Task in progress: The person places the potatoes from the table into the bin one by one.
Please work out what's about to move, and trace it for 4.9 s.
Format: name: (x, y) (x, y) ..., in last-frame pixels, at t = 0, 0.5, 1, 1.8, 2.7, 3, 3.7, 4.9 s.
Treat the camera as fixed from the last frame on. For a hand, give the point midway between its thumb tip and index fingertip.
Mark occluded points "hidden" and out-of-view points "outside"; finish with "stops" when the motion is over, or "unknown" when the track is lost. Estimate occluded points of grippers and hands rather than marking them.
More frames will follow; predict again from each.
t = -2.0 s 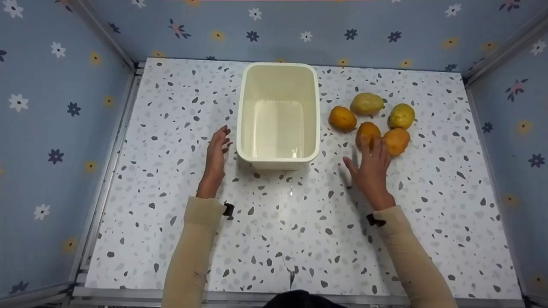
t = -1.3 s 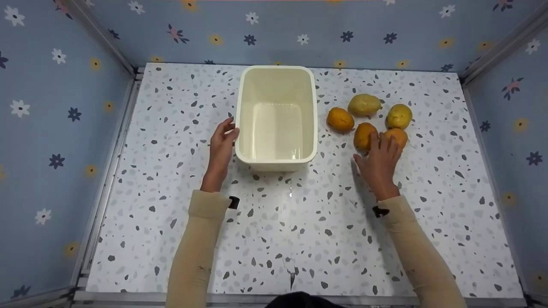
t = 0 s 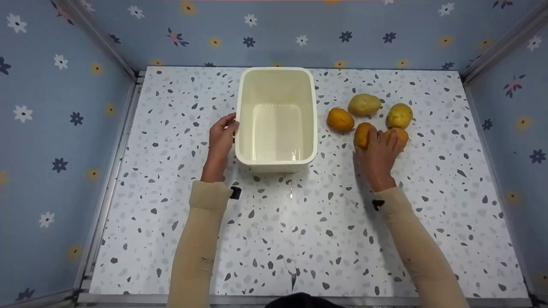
orange potato: (366, 136) (365, 136) (365, 135) (365, 124) (358, 112) (352, 109) (340, 102) (320, 96)
right hand: (357, 133) (357, 132) (357, 130) (357, 122) (351, 111) (346, 107) (333, 101) (313, 95)

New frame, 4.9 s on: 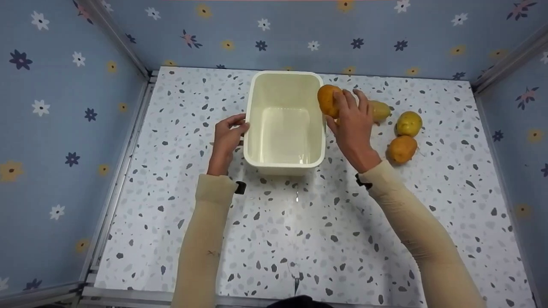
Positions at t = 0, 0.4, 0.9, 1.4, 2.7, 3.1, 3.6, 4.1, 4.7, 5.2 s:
orange potato: (330, 101) (323, 98) (314, 96) (308, 95) (293, 95) (284, 94) (281, 94) (278, 98) (274, 103) (274, 108)
right hand: (323, 100) (316, 97) (308, 96) (300, 95) (286, 93) (277, 91) (274, 90) (272, 93) (270, 99) (270, 104)

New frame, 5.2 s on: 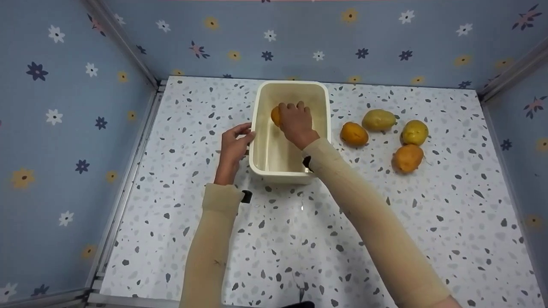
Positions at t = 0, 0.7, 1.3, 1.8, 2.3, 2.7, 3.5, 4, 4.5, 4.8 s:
orange potato: (280, 116) (280, 118) (279, 120) (277, 123) (277, 124) (278, 129) (283, 129) stops
right hand: (276, 113) (275, 114) (274, 117) (273, 117) (275, 121) (274, 121) (276, 105) (287, 101) (305, 98) (321, 96)

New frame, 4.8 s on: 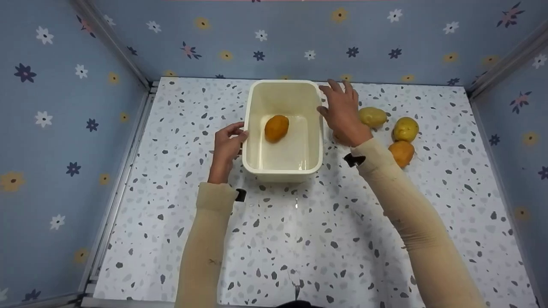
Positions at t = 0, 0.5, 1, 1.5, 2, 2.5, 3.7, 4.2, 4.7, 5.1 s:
orange potato: (342, 136) (342, 136) (342, 136) (342, 136) (342, 136) (345, 131) (348, 130) (352, 120) (351, 113) (351, 106)
right hand: (313, 94) (333, 107) (338, 119) (343, 128) (343, 131) (342, 132) (346, 128) (349, 120) (350, 112) (349, 105)

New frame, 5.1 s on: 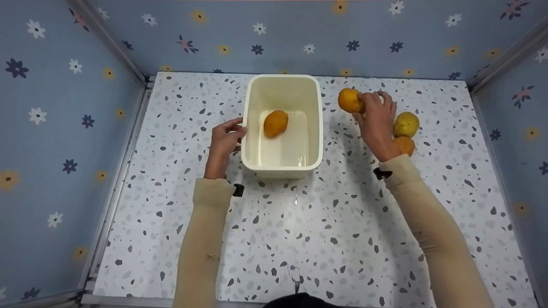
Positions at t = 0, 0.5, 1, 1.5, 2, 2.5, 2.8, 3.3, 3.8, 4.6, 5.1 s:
orange potato: (351, 101) (344, 91) (333, 86) (320, 86) (307, 88) (296, 89) (293, 92) (289, 93) (285, 94) (288, 97) (289, 99)
right hand: (349, 100) (343, 90) (332, 85) (319, 85) (306, 86) (296, 88) (292, 89) (287, 90) (283, 92) (289, 94) (291, 93)

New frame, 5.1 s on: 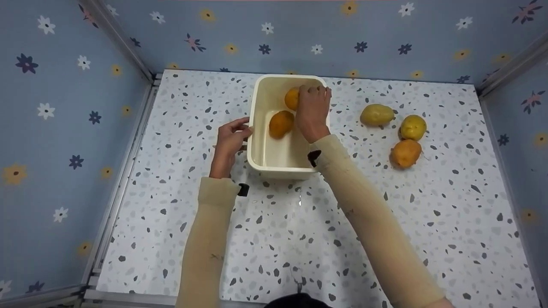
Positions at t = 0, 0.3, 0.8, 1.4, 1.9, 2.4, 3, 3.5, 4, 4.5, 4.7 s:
orange potato: (295, 99) (297, 101) (300, 108) (303, 115) stops
right hand: (297, 93) (298, 95) (298, 96) (297, 98) (295, 98) (293, 94) (299, 86) (325, 89) (349, 101) (368, 115) (373, 121)

